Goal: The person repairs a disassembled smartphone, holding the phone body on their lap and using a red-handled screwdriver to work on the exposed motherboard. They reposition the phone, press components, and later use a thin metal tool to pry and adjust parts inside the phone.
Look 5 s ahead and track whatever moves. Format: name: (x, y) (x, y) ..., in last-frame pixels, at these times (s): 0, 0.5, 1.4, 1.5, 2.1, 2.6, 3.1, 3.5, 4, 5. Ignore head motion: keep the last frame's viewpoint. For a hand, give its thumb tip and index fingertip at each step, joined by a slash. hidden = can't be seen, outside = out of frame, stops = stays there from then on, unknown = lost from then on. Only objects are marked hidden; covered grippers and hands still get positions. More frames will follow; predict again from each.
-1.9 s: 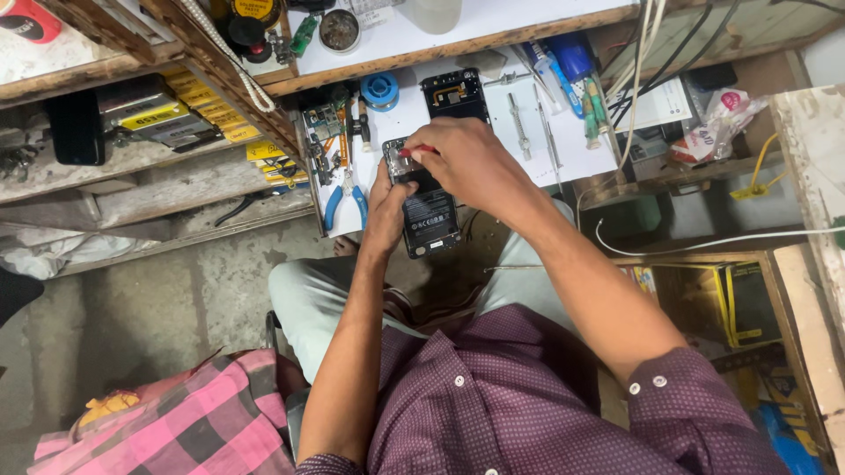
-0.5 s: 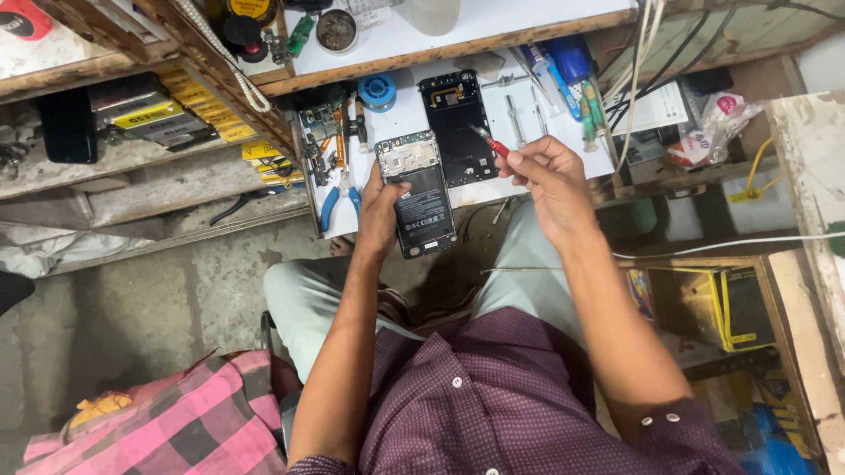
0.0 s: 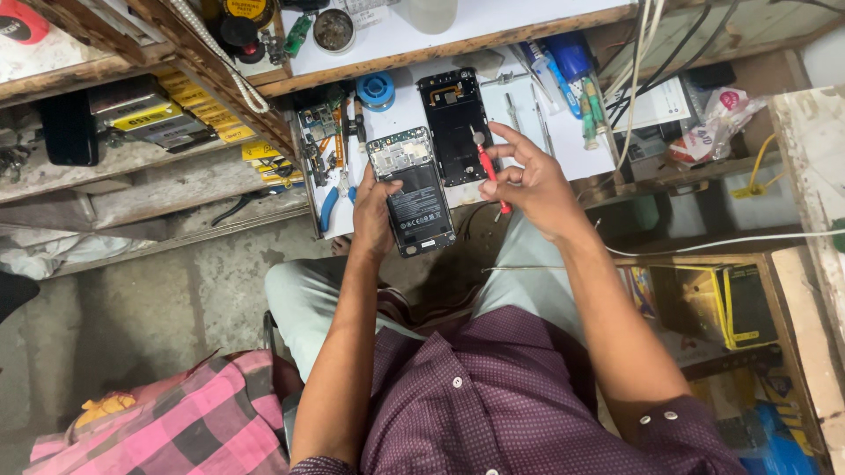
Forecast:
red-handled screwdriver: (491, 173) (487, 189) (492, 197) (493, 198) (496, 199) (558, 141) (517, 156) hidden hidden (504, 138)
right hand: (486, 190)/(489, 129) (482, 204)/(465, 154) (482, 195)/(465, 158) (480, 197)/(463, 162) (486, 196)/(473, 156) (552, 146)/(556, 120) (511, 154)/(503, 137) (509, 149)/(497, 134) (502, 138)/(489, 111) (445, 208)/(446, 161)

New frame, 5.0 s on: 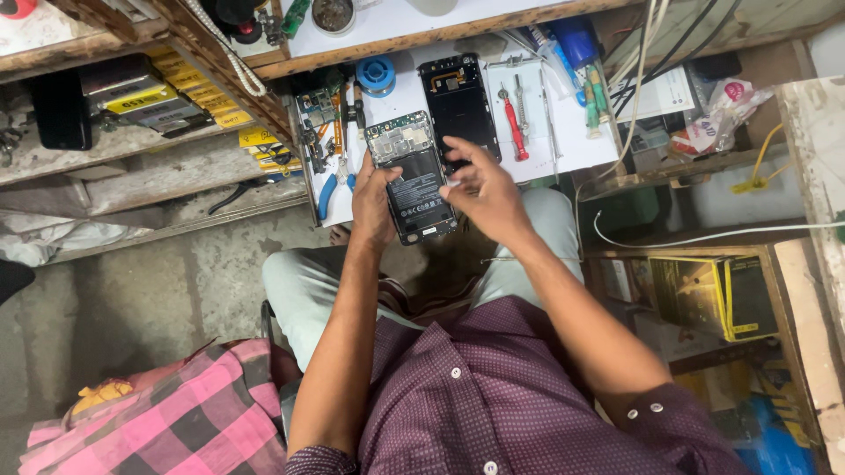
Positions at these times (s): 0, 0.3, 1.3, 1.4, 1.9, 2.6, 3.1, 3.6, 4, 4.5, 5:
opened smartphone body: (412, 178) (425, 183) (429, 182) (430, 181) (428, 175) (434, 185) (434, 182) (441, 187) stops
metal motherboard cover plate: (400, 140) (413, 144) (419, 143) (420, 143) (420, 136) (421, 146) (422, 144) (437, 150) (444, 151) (448, 154) (442, 158)
left hand: (397, 169)/(395, 126) (419, 189)/(408, 141) (417, 196)/(414, 142) (417, 196)/(415, 142) (424, 184)/(416, 135) (420, 190)/(429, 141) (432, 179)/(425, 140) (431, 178)/(436, 146) (437, 186)/(442, 148) (440, 190)/(446, 148) (435, 185)/(440, 149)
right hand: (443, 189)/(445, 138) (443, 188)/(450, 134) (448, 188)/(432, 138) (450, 190)/(437, 133) (442, 172)/(436, 134) (431, 162)/(430, 154) (438, 162)/(426, 143) (465, 141)/(467, 117) (465, 152)/(469, 129) (465, 165)/(475, 137) (463, 159)/(474, 149)

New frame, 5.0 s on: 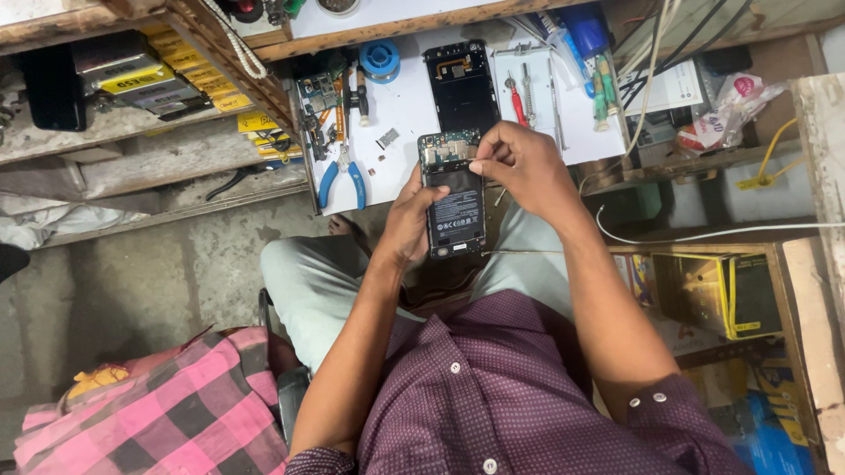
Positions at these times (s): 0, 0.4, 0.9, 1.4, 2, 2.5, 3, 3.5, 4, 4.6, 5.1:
opened smartphone body: (452, 194) (445, 199) (430, 203) (425, 191) (466, 177) (465, 179) (462, 186) (462, 189) (463, 194) stops
metal motherboard cover plate: (452, 162) (472, 143) (456, 67) stops
left hand: (445, 191)/(450, 155) (436, 194)/(443, 157) (419, 200)/(426, 159) (416, 186)/(422, 147) (448, 175)/(418, 125) (441, 181)/(443, 170) (437, 186)/(439, 177) (432, 182)/(424, 156) (432, 191)/(430, 168) (432, 193)/(429, 181) (428, 190)/(424, 173)
right hand: (474, 167)/(485, 158) (491, 149)/(500, 141) (467, 70)/(479, 61) (474, 97)/(477, 73) (479, 195)/(478, 179) (479, 197)/(479, 179) (477, 204)/(475, 186) (479, 204)/(474, 185) (479, 209)/(480, 190) stops

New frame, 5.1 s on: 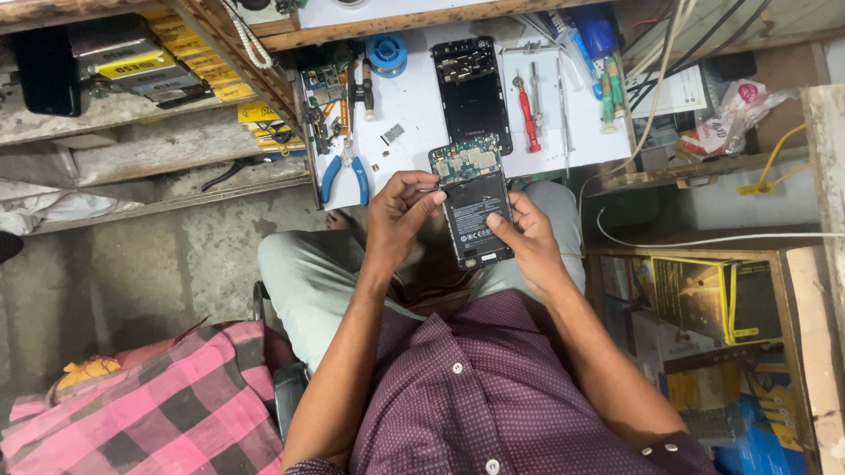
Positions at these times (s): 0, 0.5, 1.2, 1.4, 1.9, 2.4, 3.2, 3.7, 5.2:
opened smartphone body: (473, 202) (474, 213) (480, 221) (480, 221) (481, 222) (482, 225) (468, 205) (466, 213) (472, 235)
left hand: (439, 194)/(435, 177) (432, 194)/(442, 178) (436, 206)/(449, 195) (436, 207)/(448, 195) (435, 206)/(446, 200) (436, 207)/(447, 200) (458, 205)/(447, 174) (458, 204)/(451, 177) (472, 224)/(471, 197)
right hand: (490, 216)/(488, 198) (497, 215)/(486, 193) (504, 219)/(490, 200) (504, 219)/(490, 200) (504, 219)/(489, 201) (504, 220)/(486, 205) (479, 222)/(478, 198) (507, 195)/(509, 181) (483, 199)/(484, 193)

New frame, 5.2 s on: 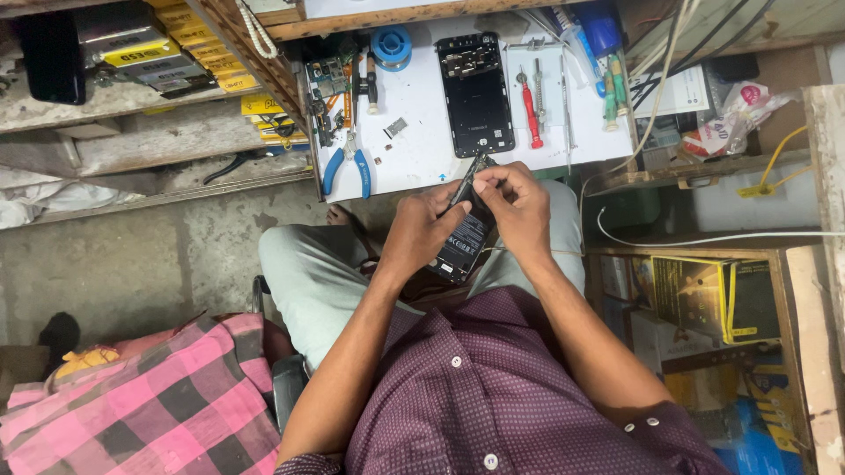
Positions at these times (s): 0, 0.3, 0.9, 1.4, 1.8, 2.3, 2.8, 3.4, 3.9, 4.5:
opened smartphone body: (466, 220) (466, 220) (468, 224) (470, 200) (477, 200) (474, 202) stops
left hand: (466, 208)/(466, 182) (467, 208)/(465, 183) (467, 212)/(469, 189) (455, 197)/(454, 175) (439, 187)/(445, 166) stops
right hand: (478, 185)/(479, 179) (477, 185)/(478, 179) (484, 187)/(487, 174) (478, 213)/(492, 178) (489, 213)/(499, 176) (487, 216)/(495, 177) stops

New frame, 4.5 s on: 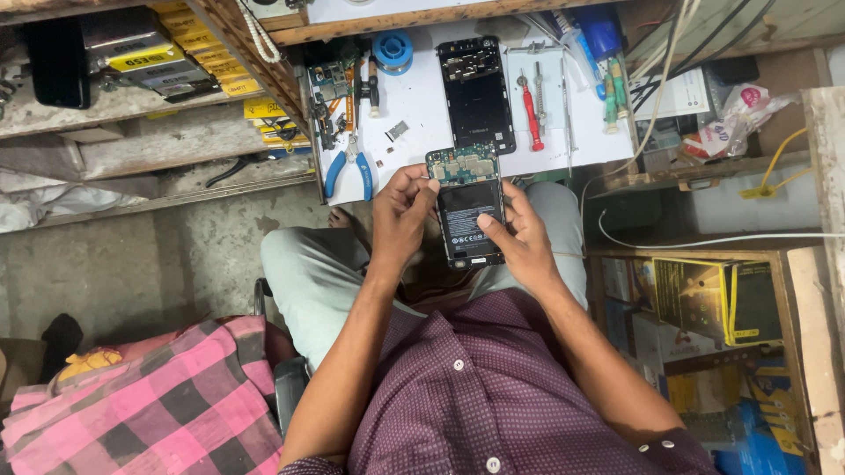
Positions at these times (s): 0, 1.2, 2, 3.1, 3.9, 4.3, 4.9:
left hand: (434, 184)/(437, 170) (473, 241)/(487, 194) (486, 224)/(457, 171) (500, 220)/(455, 164) (503, 219)/(449, 163) (511, 227)/(459, 165) (512, 235)/(465, 175)
right hand: (480, 218)/(488, 179) (486, 218)/(504, 161) (493, 203)/(489, 195) (498, 200)/(494, 193) (500, 199)/(495, 193) (505, 203)/(499, 200) (509, 209)/(502, 207)

